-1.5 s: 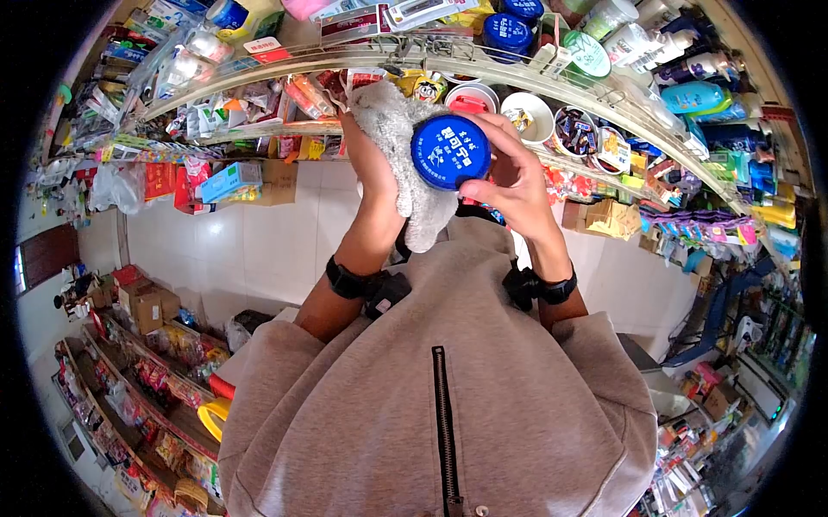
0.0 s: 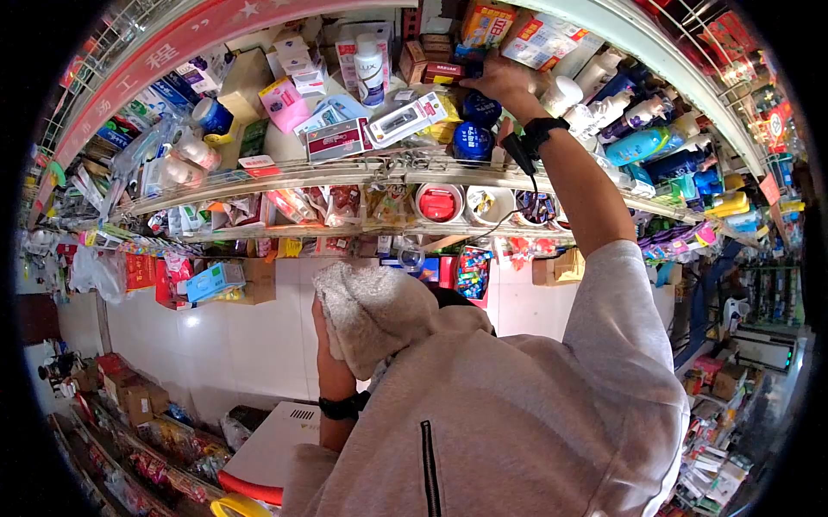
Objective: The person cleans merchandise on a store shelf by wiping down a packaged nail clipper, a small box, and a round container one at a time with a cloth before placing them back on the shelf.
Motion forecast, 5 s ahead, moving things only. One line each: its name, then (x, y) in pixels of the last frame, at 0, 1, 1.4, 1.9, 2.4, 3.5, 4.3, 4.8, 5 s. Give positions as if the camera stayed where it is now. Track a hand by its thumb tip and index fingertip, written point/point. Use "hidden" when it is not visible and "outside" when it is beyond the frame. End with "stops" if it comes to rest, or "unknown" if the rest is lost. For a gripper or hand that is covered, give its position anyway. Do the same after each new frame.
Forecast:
fluffy grey cloth: (373, 310) (374, 298) (370, 268) (377, 273) (388, 276) (405, 272) (417, 262) (409, 278) (402, 279)
round blue cream jar: (475, 71) (478, 85) stops
round blue cream jar: (480, 106) (486, 84) (405, 265) (434, 271) (432, 273) (434, 280) (445, 297) (505, 236) (527, 137)
left hand: (314, 303)/(340, 285) (317, 284)/(346, 259) (327, 245)/(371, 219) (333, 238)/(364, 218) (354, 244)/(399, 232) (368, 236)/(404, 224) (369, 233)/(398, 218) (364, 236)/(395, 233) (358, 241)/(393, 233)
right hand: (462, 80)/(491, 55) (484, 107)/(500, 74) (408, 294)/(406, 233) (440, 297)/(448, 228) (435, 301)/(447, 223) (437, 308)/(435, 243) (444, 324)/(432, 266) (500, 254)/(492, 204) (510, 147)/(523, 107)

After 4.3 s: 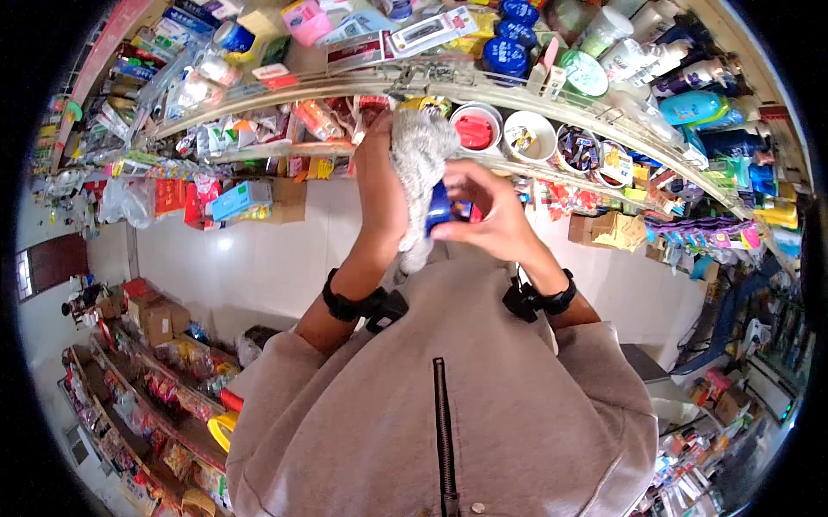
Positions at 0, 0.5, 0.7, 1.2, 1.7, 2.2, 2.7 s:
fluffy grey cloth: (418, 168) (414, 190) (405, 189) (388, 198) (389, 197) (391, 200) (365, 171)
round blue cream jar: (440, 207) (519, 136) (556, 34) outside stops
round blue cream jar: (514, 34) (514, 34) (514, 34) (514, 34) (515, 29) (516, 25) (483, 88)
left hand: (364, 130)/(402, 118) (368, 139)/(404, 139) (360, 143)/(401, 139) (342, 153)/(373, 145) (330, 155)/(375, 137) (318, 170)/(354, 153) (323, 164)/(362, 143)
right hand: (438, 241)/(434, 173) (513, 165)/(510, 108) (536, 49)/(557, 16) (516, 16)/outside (502, 32)/outside (504, 10)/outside (495, 103)/(508, 52)

